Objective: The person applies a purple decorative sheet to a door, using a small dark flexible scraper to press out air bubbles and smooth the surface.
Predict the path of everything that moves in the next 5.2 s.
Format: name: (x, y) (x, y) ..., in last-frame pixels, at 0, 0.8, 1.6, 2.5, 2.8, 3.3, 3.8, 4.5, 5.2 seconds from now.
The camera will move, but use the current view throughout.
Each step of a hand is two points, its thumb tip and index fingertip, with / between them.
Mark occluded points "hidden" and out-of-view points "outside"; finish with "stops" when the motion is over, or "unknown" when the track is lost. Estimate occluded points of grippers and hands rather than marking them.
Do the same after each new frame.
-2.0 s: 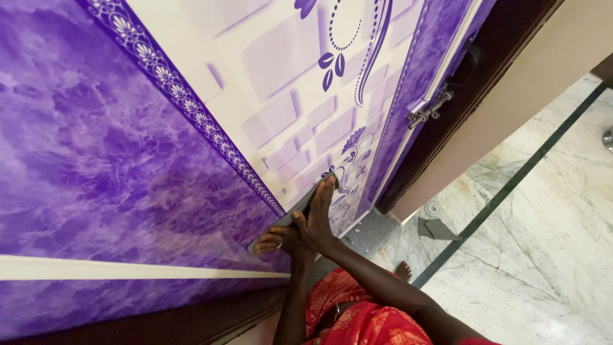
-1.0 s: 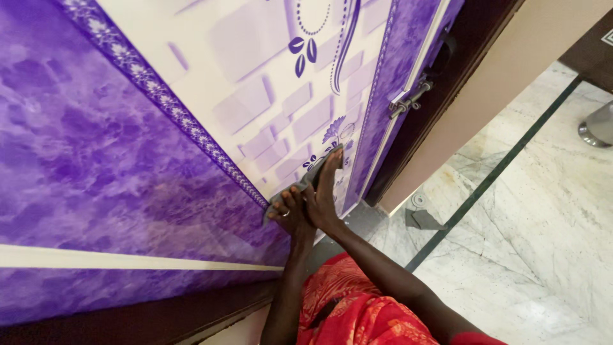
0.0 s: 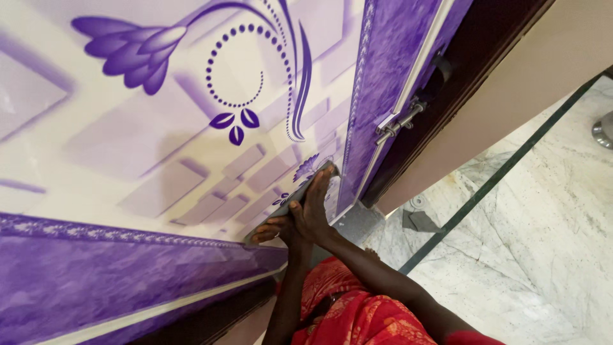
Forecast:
folded gray cloth: (292, 199) (343, 160) (350, 160) (277, 223) (249, 232) (229, 241) (203, 247) (181, 252) (187, 243)
left hand: (292, 207)/(264, 219) (337, 172)/(319, 173) (349, 169)/(327, 172) (278, 215)/(250, 227) (254, 226)/(227, 237) (237, 233)/(206, 246) (216, 238)/(167, 260) (189, 241)/(128, 272) (199, 236)/(140, 265)
right hand: (293, 204)/(321, 174) (357, 152)/(387, 125) (361, 165)/(385, 133) (267, 244)/(295, 208) (239, 256)/(266, 221) (223, 267)/(247, 228) (203, 267)/(228, 224) (188, 253)/(203, 242) (190, 254)/(191, 228)

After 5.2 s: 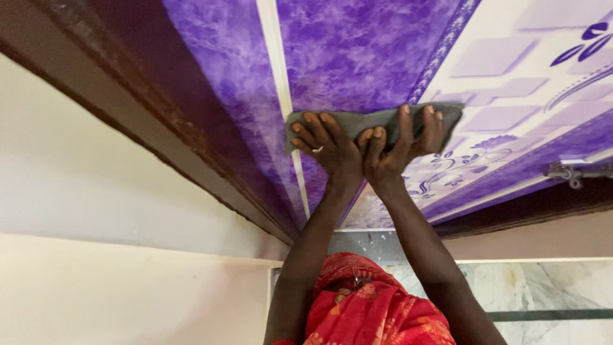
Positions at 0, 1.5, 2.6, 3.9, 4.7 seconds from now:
folded gray cloth: (375, 123) (435, 138) (533, 130) (463, 170) (457, 185)
left hand: (369, 129)/(322, 115) (444, 145)/(392, 132) (539, 137)/(498, 119) (463, 171)/(437, 163) (452, 187)/(419, 176)
right hand: (381, 130)/(407, 107) (441, 144)/(483, 120) (531, 137)/(600, 118) (463, 177)/(504, 164) (480, 201)/(509, 189)

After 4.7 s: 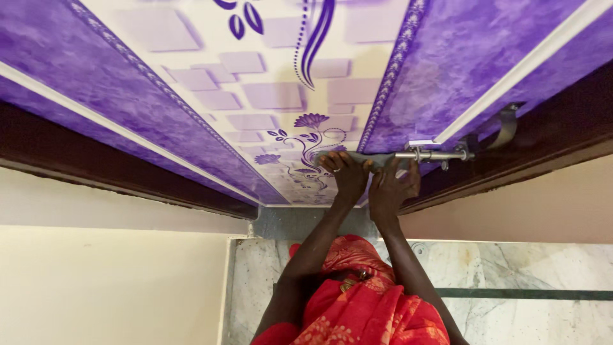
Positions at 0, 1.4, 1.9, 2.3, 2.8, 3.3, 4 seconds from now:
folded gray cloth: (366, 158) (221, 153) (218, 151) (225, 149) (202, 141) (188, 123) (174, 105)
left hand: (370, 161)/(339, 152) (228, 155)/(195, 147) (229, 150)/(191, 147) (235, 151)/(199, 142) (214, 143)/(161, 139) (200, 129)/(141, 120) (195, 114)/(130, 101)
right hand: (378, 171)/(399, 157) (225, 167)/(237, 145) (223, 160)/(241, 143) (226, 158)/(252, 143) (219, 152)/(234, 142) (203, 133)/(221, 112) (170, 116)/(207, 90)

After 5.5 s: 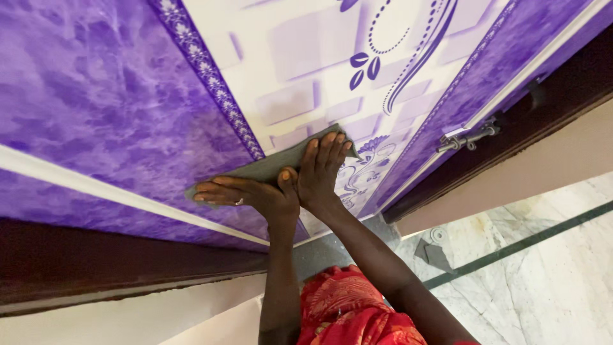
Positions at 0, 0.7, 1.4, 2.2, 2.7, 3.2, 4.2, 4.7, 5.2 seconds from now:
folded gray cloth: (273, 166) (332, 142) (420, 98) (469, 91) (444, 103) (386, 137) (401, 161) (401, 163) (369, 178)
left hand: (284, 172)/(212, 180) (347, 145)/(282, 150) (435, 103)/(380, 96) (482, 97)/(438, 86) (425, 116)/(403, 100) (379, 144)/(359, 136) (403, 165)/(379, 163) (400, 168)/(375, 164) (368, 179)/(342, 177)
right hand: (287, 167)/(317, 141) (342, 142)/(379, 114) (428, 103)/(480, 74) (472, 96)/(529, 70) (467, 106)/(514, 82) (395, 141)/(436, 121) (402, 165)/(432, 146) (407, 168)/(437, 148) (372, 188)/(406, 164)

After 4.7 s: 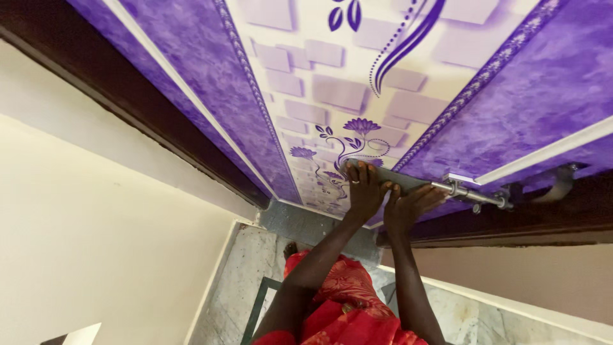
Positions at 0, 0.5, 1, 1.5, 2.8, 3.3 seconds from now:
folded gray cloth: (393, 179) (356, 171) (298, 147) (252, 128) (180, 50) (176, 39)
left hand: (390, 183)/(370, 166) (356, 175)/(336, 158) (300, 149)/(276, 133) (253, 128)/(227, 115) (190, 67)/(138, 38) (200, 60)/(142, 29)
right hand: (396, 186)/(433, 185) (352, 180)/(394, 176) (293, 154)/(321, 148) (247, 136)/(267, 127) (174, 56)/(210, 38) (149, 41)/(204, 26)

